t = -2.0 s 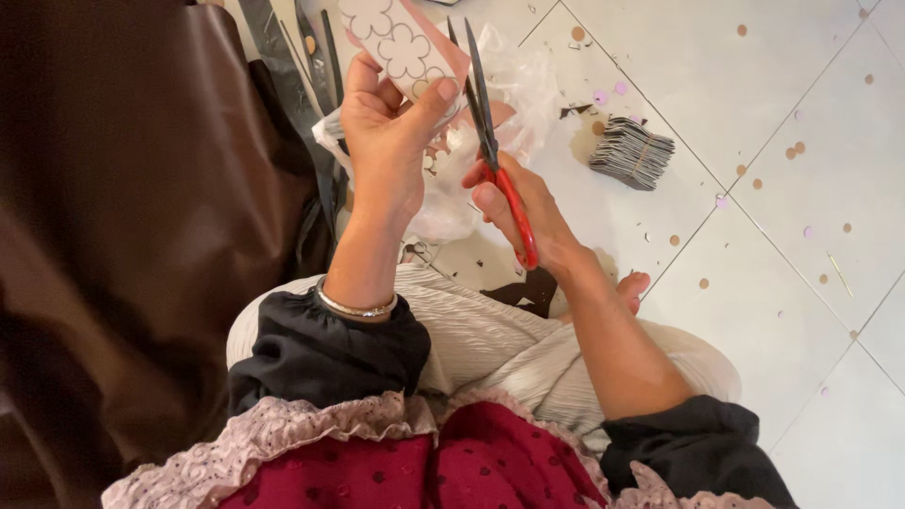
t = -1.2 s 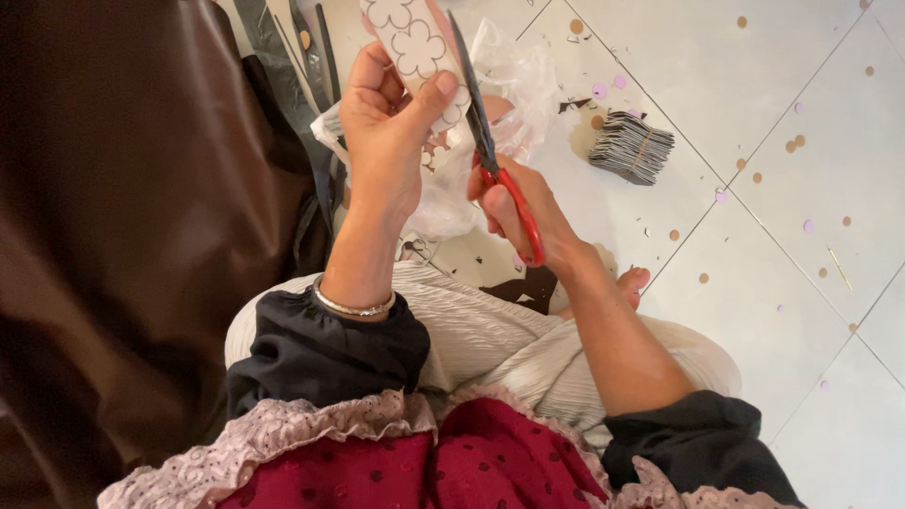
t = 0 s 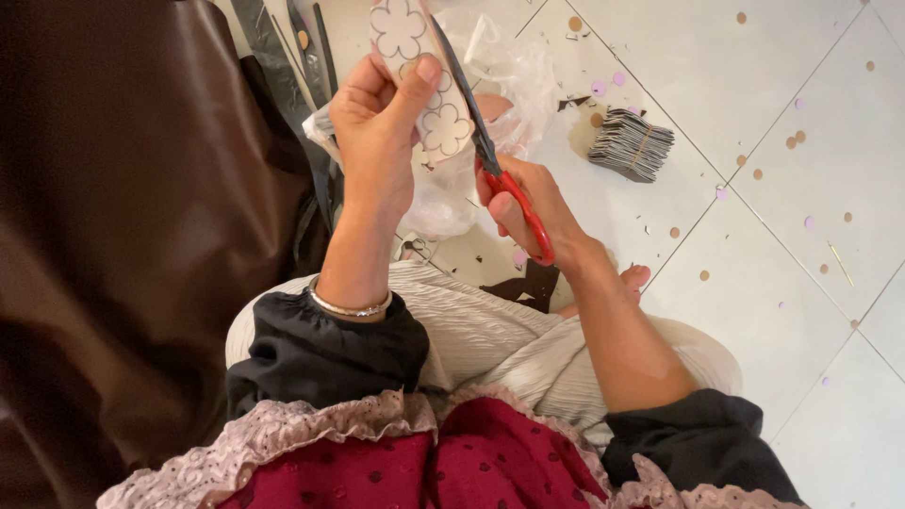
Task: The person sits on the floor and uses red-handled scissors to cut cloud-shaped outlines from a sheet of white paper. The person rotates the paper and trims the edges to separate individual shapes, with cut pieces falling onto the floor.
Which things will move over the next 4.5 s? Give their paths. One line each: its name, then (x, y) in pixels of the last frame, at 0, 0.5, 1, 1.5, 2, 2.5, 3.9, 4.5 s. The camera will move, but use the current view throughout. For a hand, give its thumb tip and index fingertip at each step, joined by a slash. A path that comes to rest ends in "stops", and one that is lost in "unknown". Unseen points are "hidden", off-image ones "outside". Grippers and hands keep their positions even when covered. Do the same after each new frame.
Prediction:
red-handled scissors: (485, 150) (507, 147) (518, 136) (529, 133) (534, 138) (545, 159) (581, 96) (562, 111)
white paper strip with cloud outlines and pink backing: (423, 76) (453, 87) (474, 91) (490, 100) (493, 121) (469, 161) (536, 156) (522, 176)
left hand: (428, 69)/(427, 66) (465, 79)/(464, 73) (470, 64)/(460, 73) (488, 72)/(478, 84) (488, 84)/(481, 91) (496, 117)/(487, 121) (511, 129)/(520, 108) (482, 110)/(503, 120)
right hand: (495, 195)/(487, 202) (538, 192)/(504, 208) (541, 180)/(515, 195) (554, 174)/(517, 186) (562, 184)/(530, 188) (581, 209)/(541, 206) (546, 142)/(543, 149) (533, 165)/(533, 167)

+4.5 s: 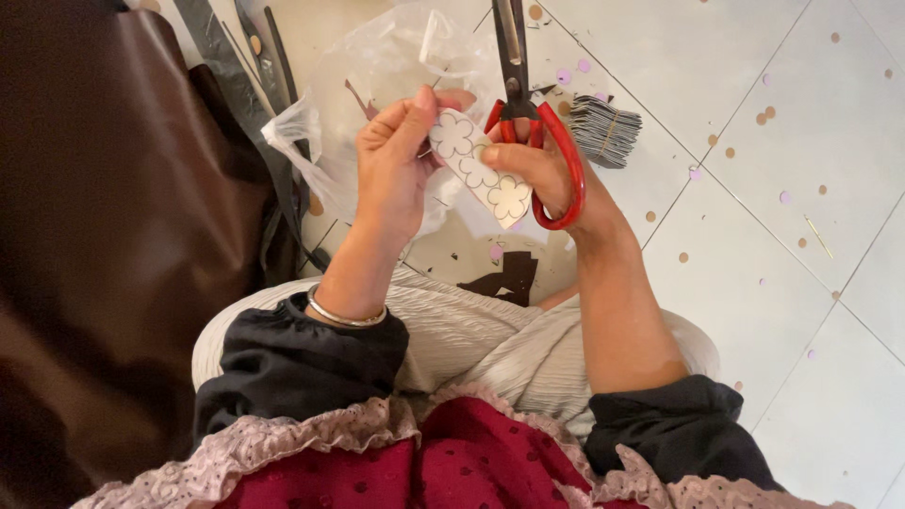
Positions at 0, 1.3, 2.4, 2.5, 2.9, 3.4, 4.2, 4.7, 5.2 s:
red-handled scissors: (516, 92) (431, 142) (417, 156) (417, 158) (418, 157) (464, 153) (459, 155) (443, 154) (447, 155)
white paper strip with cloud outlines and pink backing: (478, 167) (238, 16) (250, 32) (250, 32) (257, 35) (305, 39) (315, 39) (293, 35) (301, 39)
left hand: (427, 94)/(453, 105) (283, 45)/(268, 27) (306, 62)/(287, 38) (306, 62)/(287, 37) (307, 66)/(292, 45) (326, 74)/(322, 56) (332, 78)/(315, 38) (318, 62)/(292, 40) (321, 69)/(301, 37)
right hand: (488, 153)/(490, 156) (427, 203)/(451, 195) (403, 200)/(445, 206) (408, 203)/(447, 206) (416, 207)/(445, 210) (465, 214)/(477, 200) (454, 219)/(477, 202) (434, 219)/(461, 200) (436, 222)/(467, 202)

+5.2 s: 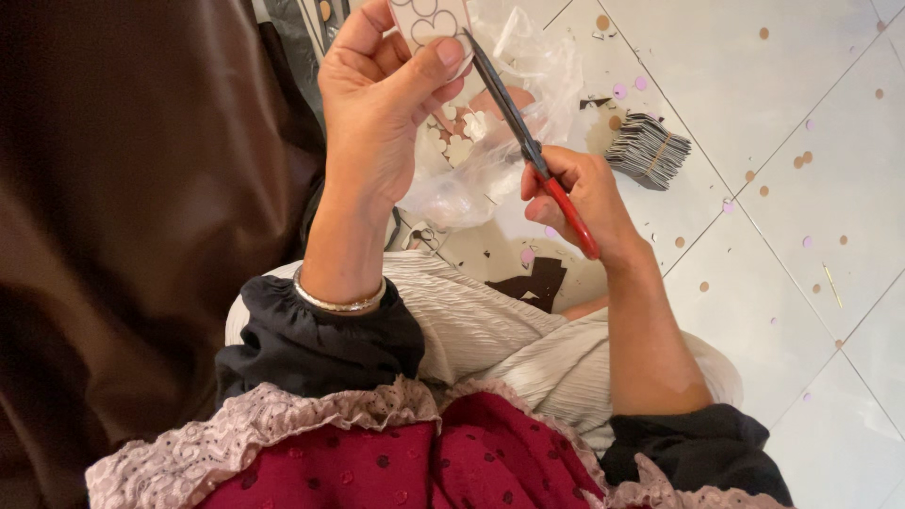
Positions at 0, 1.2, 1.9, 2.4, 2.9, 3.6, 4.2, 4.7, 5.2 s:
red-handled scissors: (530, 148) (560, 170) (555, 180) (547, 178) (538, 169) (542, 157) (555, 151) (553, 162) (554, 168)
white paper strip with cloud outlines and pink backing: (428, 11) (455, 44) (456, 56) (453, 57) (449, 51) (507, 58) (518, 58) (517, 75) (513, 75)
left hand: (443, 44)/(426, 9) (469, 90)/(463, 41) (470, 103)/(464, 48) (465, 99)/(458, 47) (460, 86)/(446, 37) (510, 112)/(492, 38) (527, 111)/(512, 42) (522, 125)/(511, 53) (509, 127)/(508, 62)
right hand: (513, 213)/(537, 198) (575, 233)/(573, 217) (576, 237)/(567, 224) (563, 238)/(563, 221) (540, 231)/(548, 217) (564, 218)/(516, 189) (595, 208)/(521, 187) (592, 220)/(543, 200) (599, 235)/(527, 203)

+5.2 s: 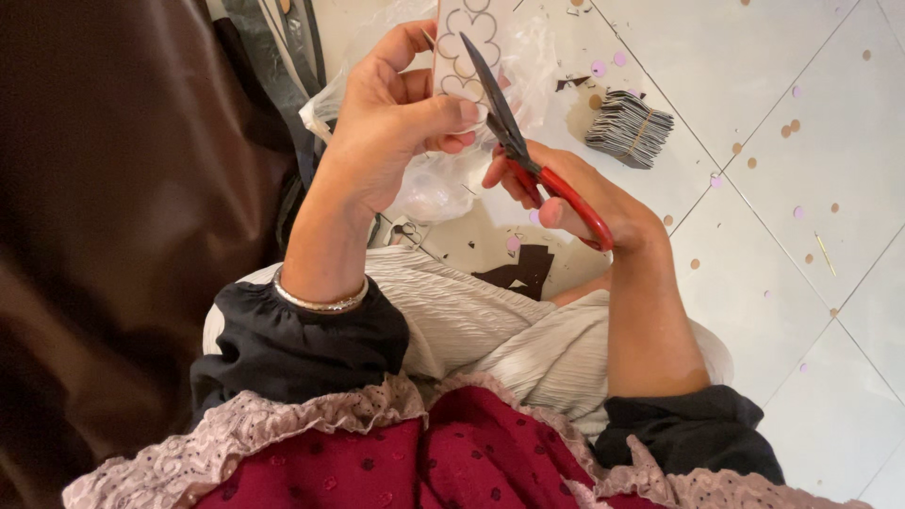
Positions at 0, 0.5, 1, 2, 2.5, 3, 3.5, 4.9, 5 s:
red-handled scissors: (515, 147) (549, 109) (524, 133) (511, 131) (518, 138) (521, 160) (527, 120) (520, 150) (519, 148)
white paper strip with cloud outlines and pink backing: (465, 47) (453, 56) (432, 101) (434, 120) (432, 119) (424, 137) (441, 24) (378, 69) (378, 69)
left hand: (466, 105)/(461, 33) (432, 106)/(458, 45) (459, 80)/(457, 62) (462, 64)/(451, 98) (462, 75)/(467, 88) (460, 117)/(474, 109) (418, 101)/(465, 40) (453, 86)/(448, 96) (452, 83)/(450, 93)
right hand: (560, 217)/(494, 187) (544, 171)/(535, 158) (535, 196)/(519, 178) (533, 192)/(505, 181) (560, 200)/(529, 189) (569, 220)/(540, 206) (556, 193)/(508, 178) (570, 223)/(538, 197) (571, 222)/(537, 198)

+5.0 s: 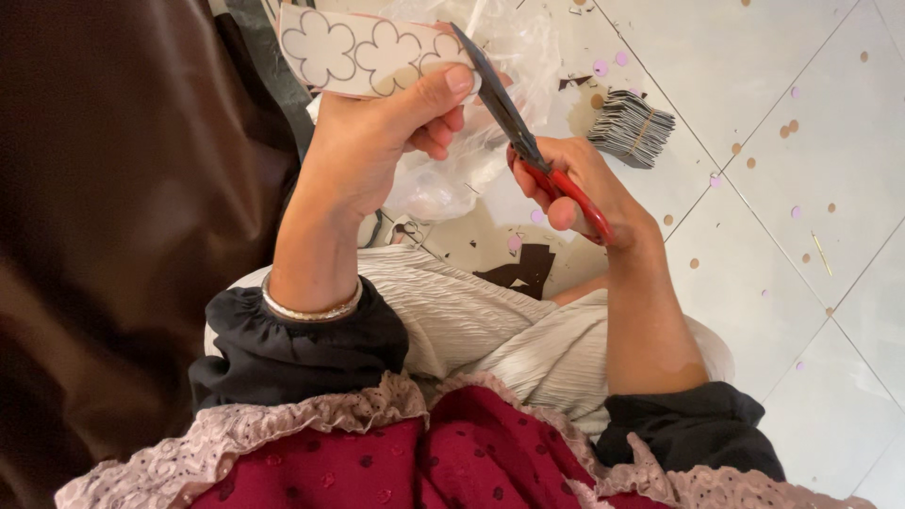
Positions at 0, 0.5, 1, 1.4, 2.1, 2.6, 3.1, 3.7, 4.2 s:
red-handled scissors: (523, 141) (527, 146) (521, 132) (516, 123) (509, 128) (508, 127) (516, 126) (565, 97) (551, 130)
white paper strip with cloud outlines and pink backing: (379, 57) (389, 68) (387, 44) (406, 62) (402, 70) (406, 72) (406, 67) (400, 62) (398, 2)
left hand: (455, 72)/(453, 83) (463, 91)/(472, 86) (449, 47)/(446, 45) (463, 38)/(457, 41) (472, 49)/(476, 49) (474, 47)/(484, 56) (475, 52)/(468, 65) (466, 59)/(463, 36) (440, 42)/(436, 32)
right hand: (577, 216)/(539, 193) (571, 224)/(537, 191) (576, 197)/(527, 191) (586, 182)/(504, 189) (570, 190)/(498, 189) (563, 192)/(504, 189) (579, 191)/(518, 193) (609, 170)/(530, 155) (554, 211)/(552, 181)

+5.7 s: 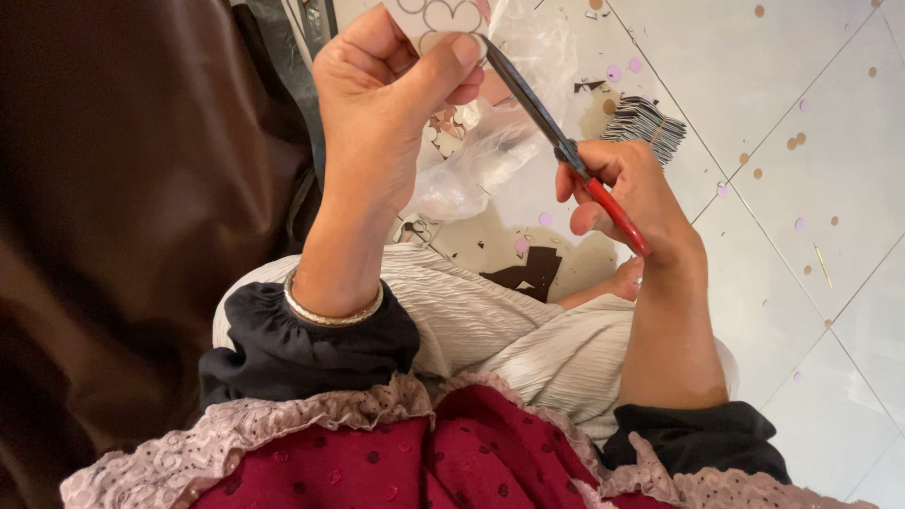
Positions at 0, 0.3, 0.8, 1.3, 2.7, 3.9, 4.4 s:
red-handled scissors: (566, 150) (561, 150) (574, 157) (579, 160) (594, 145) (589, 157) (580, 134)
white paper strip with cloud outlines and pink backing: (436, 14) (434, 16) (448, 26) (454, 31) (487, 21) (496, 52) (496, 49)
left hand: (460, 42)/(461, 21) (460, 47)/(461, 28) (469, 69)/(477, 49) (474, 75)/(482, 56) (534, 78)/(508, 23) (553, 108)/(522, 61) (555, 77)/(560, 66)
right hand: (575, 235)/(573, 196) (575, 237)/(565, 197) (563, 245)/(578, 197) (566, 243)/(581, 197) (646, 224)/(553, 181) (651, 230)/(544, 190) (659, 212)/(518, 180)

